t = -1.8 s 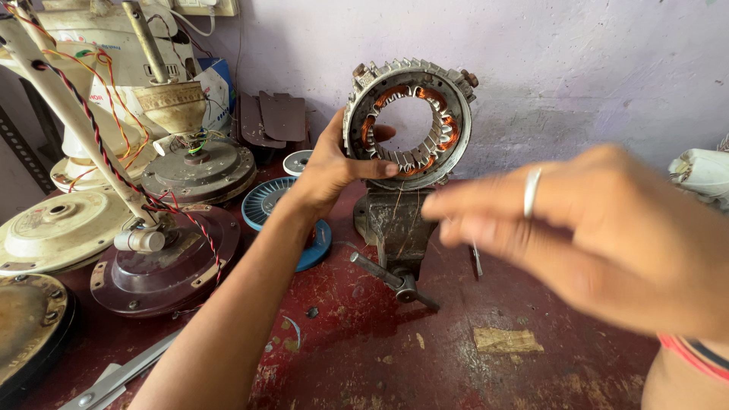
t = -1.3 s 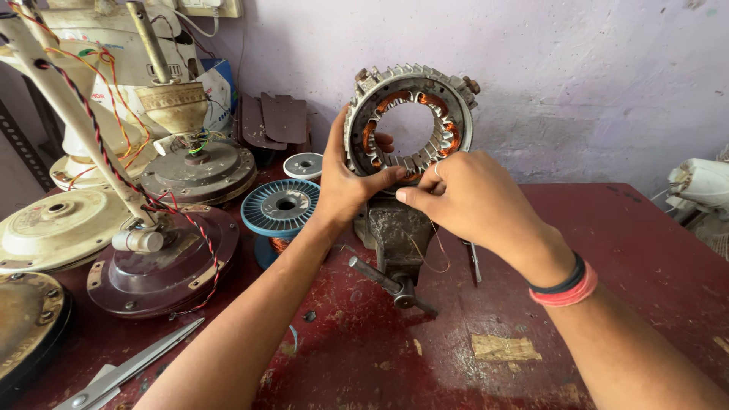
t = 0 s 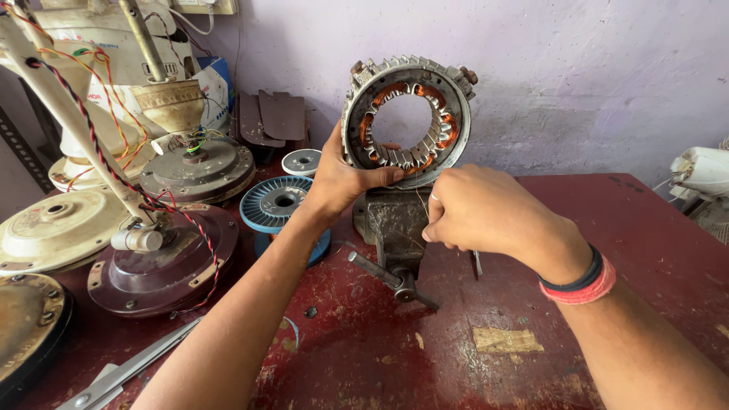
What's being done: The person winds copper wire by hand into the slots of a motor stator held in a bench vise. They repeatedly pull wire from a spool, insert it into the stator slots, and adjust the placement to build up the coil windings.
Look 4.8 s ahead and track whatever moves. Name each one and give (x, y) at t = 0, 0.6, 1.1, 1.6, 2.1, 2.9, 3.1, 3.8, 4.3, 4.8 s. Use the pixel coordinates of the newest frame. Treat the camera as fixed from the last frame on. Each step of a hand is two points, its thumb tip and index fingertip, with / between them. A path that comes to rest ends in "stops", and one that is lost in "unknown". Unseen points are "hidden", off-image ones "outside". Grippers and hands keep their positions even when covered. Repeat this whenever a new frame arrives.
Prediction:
thin copper wire strand: (421, 205) (406, 192) (400, 198) (398, 196) (388, 203) (394, 181) (400, 185) (428, 192) (403, 184) (396, 185)
left hand: (402, 176)/(376, 113) (405, 185)/(373, 110) (405, 183)/(376, 112) (405, 182)/(373, 111) (404, 185)/(373, 111) (384, 163)/(369, 118) (395, 179)/(377, 126) (394, 173)/(377, 129) (395, 176)/(379, 128) (387, 180)/(386, 142)
right hand: (423, 236)/(447, 238) (393, 267)/(396, 263) (371, 234)/(412, 246) (385, 248)/(422, 250) (379, 255)/(403, 265) (412, 161)/(418, 170) (407, 159)/(414, 164) (412, 151)/(406, 140) (413, 175)/(408, 143) (403, 186)/(409, 144)

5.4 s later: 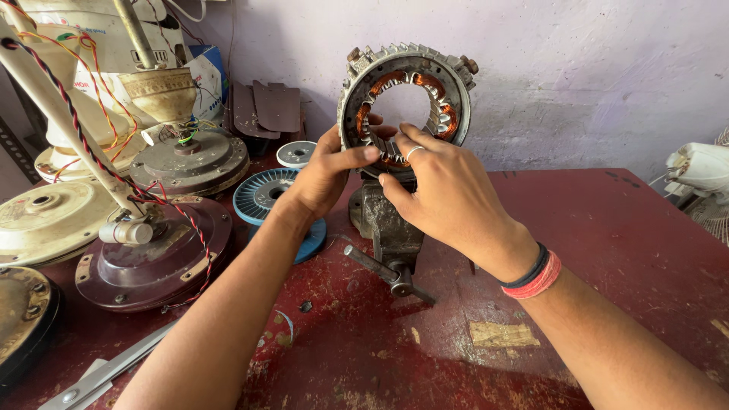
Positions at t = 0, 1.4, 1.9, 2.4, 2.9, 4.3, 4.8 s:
thin copper wire strand: (383, 167) (379, 174) (379, 180) (382, 181) (381, 175) (373, 175) (373, 207)
left hand: (373, 154)/(379, 123) (374, 163)/(386, 132) (380, 160)/(388, 137) (382, 158)/(378, 120) (385, 155)/(374, 113) (393, 181)/(387, 146) (381, 216)/(342, 226)
right hand: (384, 176)/(398, 134) (390, 176)/(408, 128) (385, 213)/(377, 196) (392, 195)/(393, 191) (410, 206)/(402, 187) (411, 160)/(417, 128) (411, 162)/(411, 132)

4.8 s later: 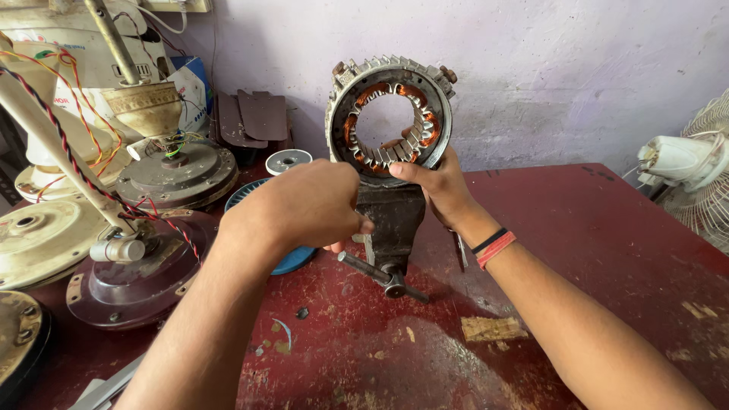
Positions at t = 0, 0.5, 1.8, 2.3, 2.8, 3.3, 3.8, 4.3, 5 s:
thin copper wire strand: (362, 216) (373, 249) (353, 225) (352, 223) (356, 229) (358, 251) (357, 264) stops
left hand: (370, 225)/(334, 236) (355, 264)/(343, 274) (384, 175)/(347, 103) (383, 175)/(351, 110) (382, 175)/(361, 118) (381, 172)/(362, 122) stops
right hand: (397, 170)/(395, 140) (395, 170)/(397, 139) (394, 173)/(403, 132) (477, 106)/(459, 96) (400, 245)/(376, 227) (358, 366)/(374, 355) (491, 85)/(498, 80) (398, 168)/(402, 130) (395, 172)/(395, 146)

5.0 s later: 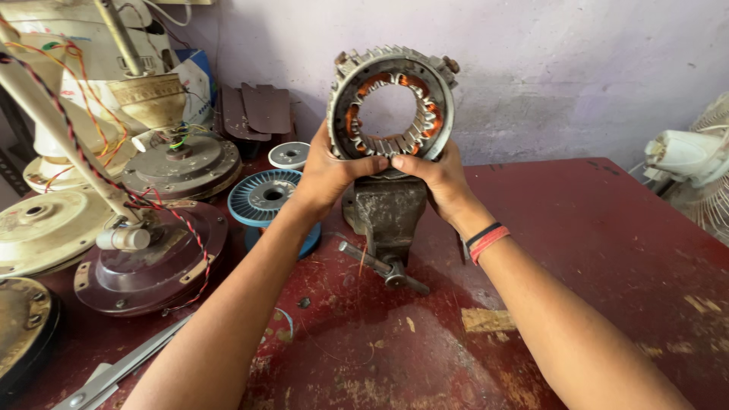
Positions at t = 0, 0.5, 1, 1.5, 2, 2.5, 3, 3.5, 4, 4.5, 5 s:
thin copper wire strand: (363, 253) (359, 248) (358, 249) (337, 274) (348, 269) (397, 163) (410, 159) (409, 160) (395, 166) (407, 186) (405, 178)
left hand: (385, 165)/(365, 115) (386, 165)/(367, 121) (382, 163)/(364, 123) (383, 163)/(363, 120) (392, 172)/(346, 96) (367, 146)/(356, 106) (378, 151)/(356, 112) (376, 150)/(360, 123) (386, 162)/(366, 119) (384, 162)/(362, 115) (382, 161)/(354, 107)
right hand: (399, 164)/(399, 138) (428, 128)/(432, 122) (388, 212)/(377, 201) (359, 260)/(372, 260) (355, 241)/(344, 248) (406, 145)/(399, 136) (414, 149)/(402, 132) (410, 154)/(398, 137) (408, 157)/(386, 134) (406, 162)/(407, 152) (393, 201)/(419, 213)

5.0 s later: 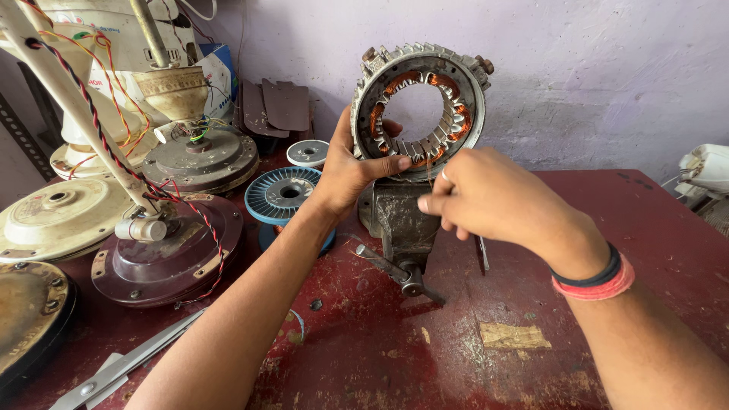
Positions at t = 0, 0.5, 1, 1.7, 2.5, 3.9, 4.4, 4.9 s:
thin copper wire strand: (431, 182) (418, 179) (421, 177) (422, 185) (428, 216) stops
left hand: (407, 164)/(381, 107) (406, 163)/(383, 108) (405, 162)/(389, 116) (407, 165)/(390, 117) (406, 167)/(391, 122) stops
right hand: (418, 206)/(443, 220) (414, 150)/(427, 177) (426, 170)/(438, 190) (432, 184)/(460, 210) (434, 223)/(467, 241) (420, 170)/(425, 132) (458, 134)/(462, 101) (445, 225)/(424, 208)

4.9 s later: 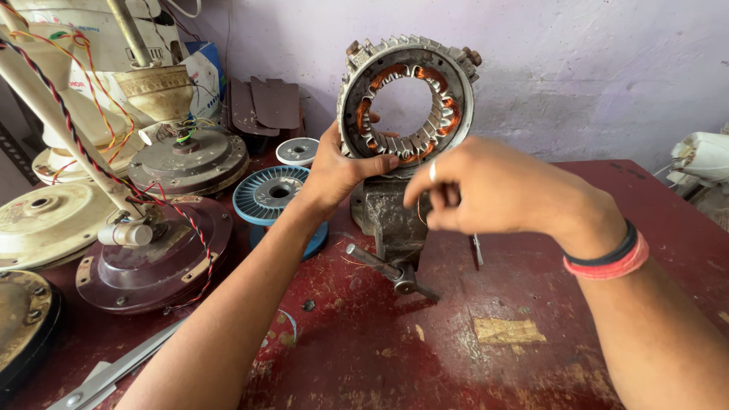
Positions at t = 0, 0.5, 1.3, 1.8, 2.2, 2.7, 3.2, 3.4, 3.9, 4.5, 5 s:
thin copper wire strand: (419, 210) (417, 197) (389, 231) (391, 220) (392, 216) (380, 216) (381, 218) (382, 220) (383, 214) (383, 215) (387, 226)
right hand: (433, 219)/(412, 202) (427, 248)/(419, 240) (364, 347)/(407, 339) (483, 68)/(521, 17) (412, 155)/(422, 110) (408, 160)/(417, 119) (411, 157)/(412, 130) (409, 157)/(408, 131) (581, 52)/(570, 61) (397, 225)/(377, 219) (419, 252)/(420, 262)

